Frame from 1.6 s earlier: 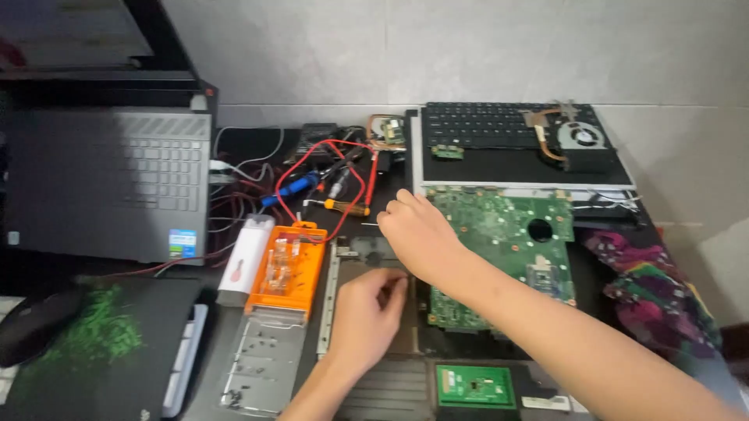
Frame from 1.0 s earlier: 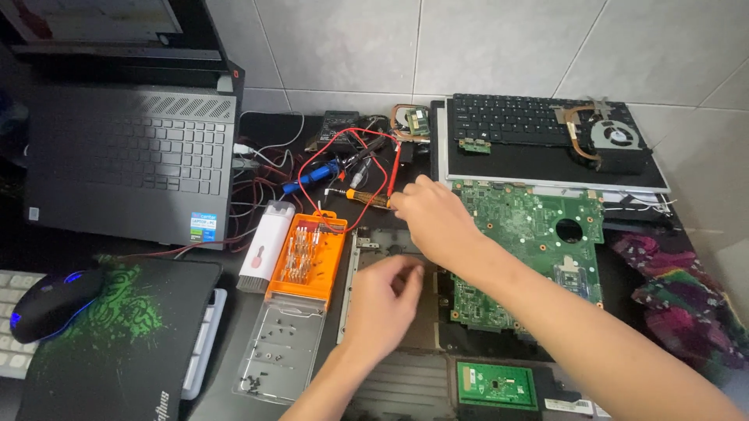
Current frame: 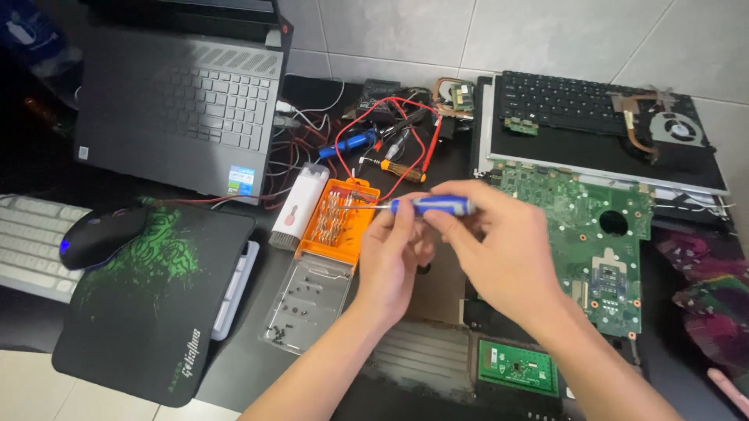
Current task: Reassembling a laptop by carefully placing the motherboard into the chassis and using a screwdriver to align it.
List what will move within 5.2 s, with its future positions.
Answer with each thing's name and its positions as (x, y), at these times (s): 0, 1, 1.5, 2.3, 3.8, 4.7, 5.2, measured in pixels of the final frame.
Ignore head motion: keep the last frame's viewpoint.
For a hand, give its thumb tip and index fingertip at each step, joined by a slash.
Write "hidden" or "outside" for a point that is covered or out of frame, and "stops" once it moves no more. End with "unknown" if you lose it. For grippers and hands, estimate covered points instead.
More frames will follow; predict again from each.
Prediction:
blue and grey screwdriver: (424, 206) (361, 271) (360, 272) (530, 237) (597, 277) (544, 266) (535, 268)
left hand: (406, 199)/(430, 199) (414, 206)/(460, 225) (412, 205)/(458, 225) (467, 242)/(475, 244) (483, 283)/(488, 281) (504, 302)/(503, 296) (514, 306)/(511, 302)
right hand: (435, 216)/(431, 194) (357, 279)/(369, 265) (356, 282)/(366, 267) (549, 231)/(547, 217) (615, 290)/(614, 274) (523, 287)/(553, 279) (520, 285)/(558, 289)

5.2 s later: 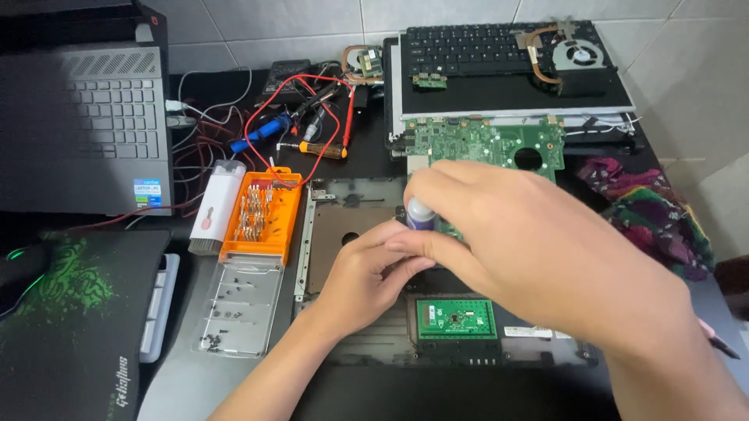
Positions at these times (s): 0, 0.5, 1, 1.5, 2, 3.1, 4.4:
blue and grey screwdriver: (420, 218) (418, 216) (424, 221) (415, 244) (424, 239) (431, 241) (433, 259)
left hand: (429, 261)/(425, 258) (422, 255)/(423, 256) (424, 258)/(425, 256) (419, 254)/(383, 274) (416, 256)/(412, 274) (407, 238)/(406, 212) (414, 241)/(413, 230)
right hand: (408, 238)/(446, 234) (411, 230)/(422, 229) (394, 245)/(463, 234) (433, 243)/(378, 237) (412, 265)/(392, 221) (446, 246)/(457, 265) (430, 279)/(468, 280)

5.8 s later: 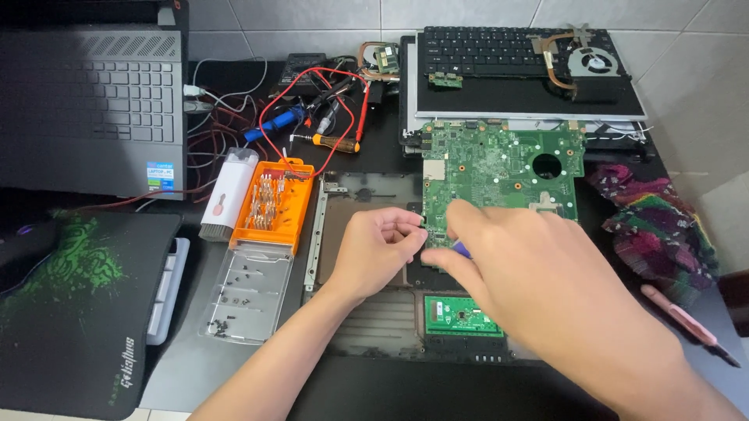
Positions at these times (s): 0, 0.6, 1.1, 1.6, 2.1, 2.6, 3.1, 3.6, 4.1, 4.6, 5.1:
blue and grey screwdriver: (460, 249) (450, 257) (443, 269) (454, 254) (447, 260) (445, 265) (449, 265) (447, 255) (437, 234) (290, 283) (286, 283)
right hand: (434, 260)/(483, 250) (448, 270)/(474, 265) (447, 281)/(459, 274) (442, 264)/(477, 258) (443, 272)/(474, 265) (446, 274)/(465, 269) (452, 273)/(451, 266) (437, 264)/(474, 264) (427, 256)/(436, 243) (295, 294)/(289, 277) (288, 297)/(284, 279)

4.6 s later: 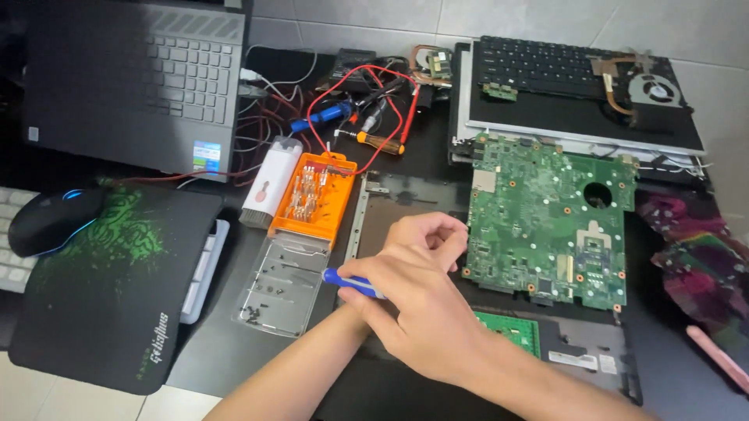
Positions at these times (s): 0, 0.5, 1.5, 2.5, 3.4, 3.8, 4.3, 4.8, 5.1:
blue and grey screwdriver: (343, 281) (334, 280) (418, 237) (591, 207) (588, 215) (592, 225) (581, 229) (569, 231) (582, 239)
left hand: (465, 235)/(467, 240) (462, 234)/(465, 240) (449, 243)/(468, 235) (474, 240)/(481, 225) (473, 240)/(481, 242) (476, 252)/(486, 249) (482, 255)/(479, 250) (484, 259)/(479, 258) (493, 272)/(490, 268)
right hand: (347, 293)/(342, 275) (336, 295)/(333, 276) (422, 246)/(402, 230) (592, 209)/(575, 210) (591, 221)/(574, 219) (601, 225)/(586, 221) (582, 239)/(575, 231) (556, 245)/(543, 201) (554, 263)/(561, 196)

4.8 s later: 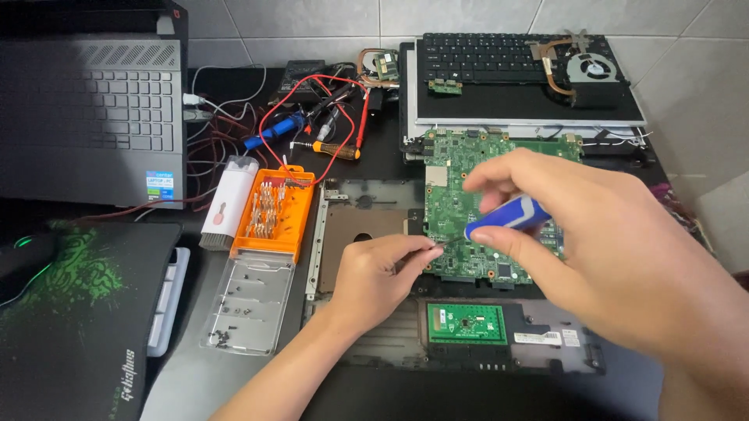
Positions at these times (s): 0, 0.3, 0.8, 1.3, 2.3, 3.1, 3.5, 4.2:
blue and grey screwdriver: (497, 220) (510, 226) (535, 247) (556, 245) (554, 250) (527, 259) (535, 250) (529, 262)
green laptop motherboard: (491, 203) (491, 203) (491, 203) (491, 203) (506, 209) (505, 209) (503, 206) (499, 207)
left hand: (437, 255)/(432, 254) (445, 267)/(443, 262) (460, 282)/(458, 279) (460, 281)/(459, 266) (431, 252)/(436, 242) (432, 255)/(436, 246) (436, 257)/(437, 240) (446, 277)/(444, 237)
right hand: (487, 235)/(472, 194) (488, 252)/(488, 188) (521, 266)/(512, 212) (538, 269)/(532, 208) (544, 271)/(534, 224) (497, 293)/(503, 210) (500, 266)/(511, 227) (498, 276)/(513, 243)

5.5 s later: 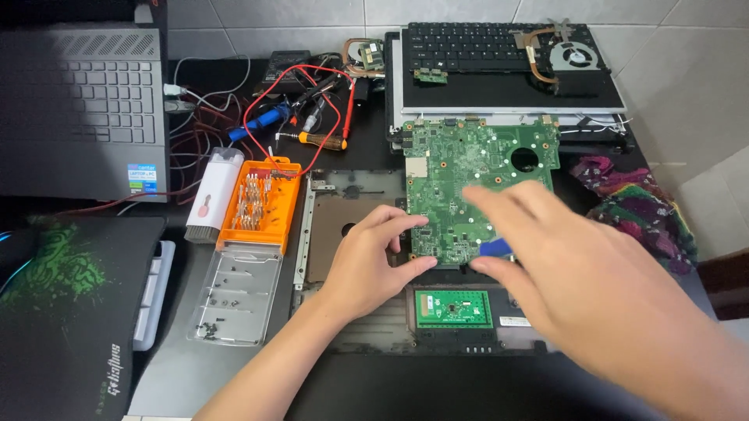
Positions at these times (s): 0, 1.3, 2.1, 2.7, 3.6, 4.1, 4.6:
blue and grey screwdriver: (494, 248) (484, 252) (510, 242) (501, 250) (484, 253) (493, 244) (514, 254)
right hand: (481, 266)/(471, 197) (481, 269)/(464, 202) (484, 247)/(481, 196) (482, 251)/(481, 200) (487, 266)/(481, 219) (488, 251)/(489, 203) (494, 251)/(507, 238)

